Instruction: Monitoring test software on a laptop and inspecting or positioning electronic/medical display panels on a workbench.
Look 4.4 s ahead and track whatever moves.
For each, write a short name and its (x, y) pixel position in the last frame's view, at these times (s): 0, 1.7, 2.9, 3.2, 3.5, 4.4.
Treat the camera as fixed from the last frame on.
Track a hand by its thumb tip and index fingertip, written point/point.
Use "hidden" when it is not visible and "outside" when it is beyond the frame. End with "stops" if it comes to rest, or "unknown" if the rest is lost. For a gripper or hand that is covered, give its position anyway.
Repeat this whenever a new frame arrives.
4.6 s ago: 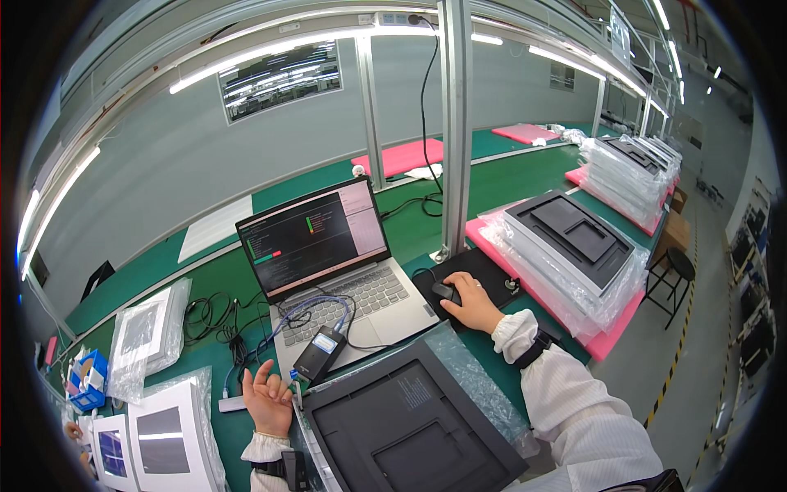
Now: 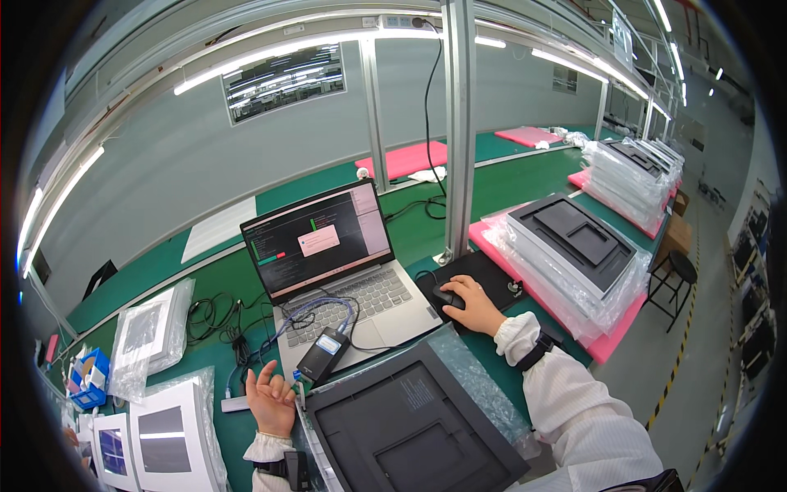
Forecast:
black computer mouse: (449, 296) (445, 296) (449, 292) (427, 317) stops
right hand: (446, 310)/(444, 290) (441, 308)/(437, 289) (444, 301)/(448, 276) (424, 305)/(421, 275) (335, 386)/(319, 367) (316, 397)/(319, 391)

